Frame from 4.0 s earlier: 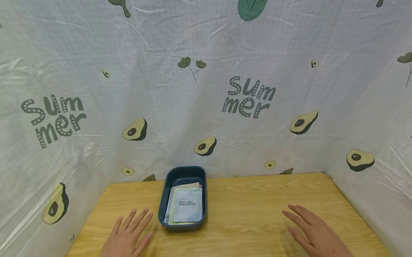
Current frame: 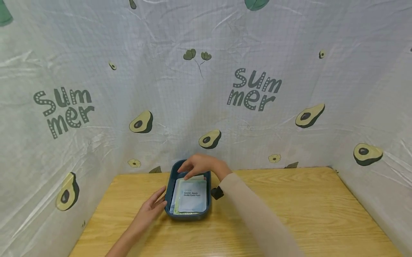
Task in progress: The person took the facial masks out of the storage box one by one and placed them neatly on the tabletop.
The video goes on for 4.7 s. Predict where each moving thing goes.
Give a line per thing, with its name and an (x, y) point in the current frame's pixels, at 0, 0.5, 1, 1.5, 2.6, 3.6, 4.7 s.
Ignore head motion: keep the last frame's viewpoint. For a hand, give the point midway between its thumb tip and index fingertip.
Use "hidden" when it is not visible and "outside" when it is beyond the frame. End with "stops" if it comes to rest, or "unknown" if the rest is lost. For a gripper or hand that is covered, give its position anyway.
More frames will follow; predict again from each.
small light blue facial mask packet: (192, 196) (192, 196) (193, 197) (192, 197) (184, 182) (190, 174) (224, 171)
right hand: (179, 176) (181, 182) (182, 189) (185, 190) (185, 178) (191, 170) (224, 167)

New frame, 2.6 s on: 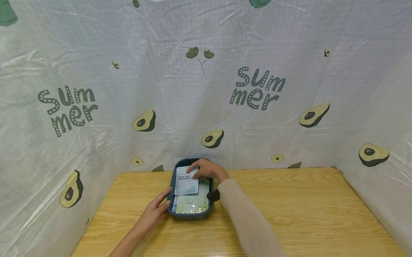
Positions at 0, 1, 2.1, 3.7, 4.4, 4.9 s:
small light blue facial mask packet: (187, 181) (193, 173) (226, 170) (231, 180) (230, 181) (235, 180)
right hand: (187, 177) (193, 169) (226, 166) (231, 177) (233, 178) (224, 164)

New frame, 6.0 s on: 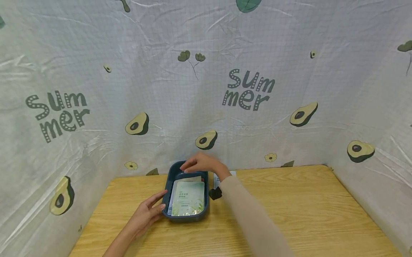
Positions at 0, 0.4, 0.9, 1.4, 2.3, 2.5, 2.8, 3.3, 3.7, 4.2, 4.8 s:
green floral facial mask packet: (189, 198) (189, 198) (189, 198) (189, 198) (183, 185) (184, 181) (183, 174) (182, 173) (183, 172) (191, 169) (200, 171)
right hand: (181, 170) (178, 180) (176, 186) (181, 188) (184, 174) (185, 169) (184, 164) (180, 169) (182, 168) (189, 165) (200, 167)

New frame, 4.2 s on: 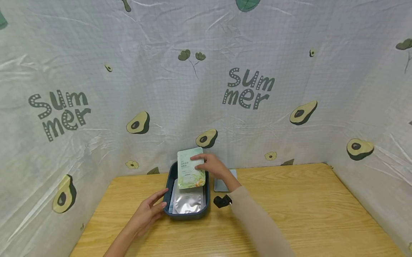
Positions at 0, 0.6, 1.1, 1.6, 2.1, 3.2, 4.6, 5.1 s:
green floral facial mask packet: (191, 168) (201, 170) (220, 169) (232, 168) (244, 172) (253, 182) stops
right hand: (190, 163) (200, 166) (220, 164) (232, 164) (243, 167) (251, 178) (251, 178) (242, 173)

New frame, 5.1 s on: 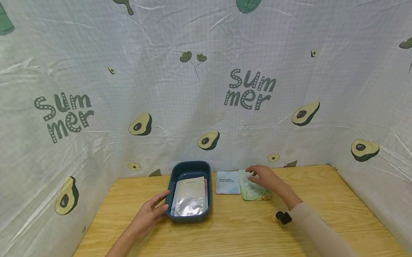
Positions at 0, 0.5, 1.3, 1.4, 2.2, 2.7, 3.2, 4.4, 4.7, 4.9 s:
silver foil facial mask packet: (191, 196) (191, 196) (191, 196) (191, 196) (191, 196) (191, 196) (190, 195) (182, 189) (185, 186) (188, 182)
right hand: (244, 175) (236, 174) (212, 168) (207, 167) (182, 173) (186, 177) (189, 182) (181, 177) (183, 175) (186, 171)

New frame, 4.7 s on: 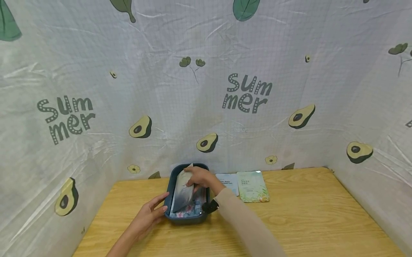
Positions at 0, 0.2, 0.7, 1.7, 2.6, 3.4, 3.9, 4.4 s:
silver foil facial mask packet: (183, 188) (187, 184) (201, 175) (243, 173) (264, 175) (280, 178) (285, 181) (285, 183)
right hand: (182, 177) (185, 173) (198, 166) (241, 169) (265, 171) (279, 170) (284, 173) (282, 176)

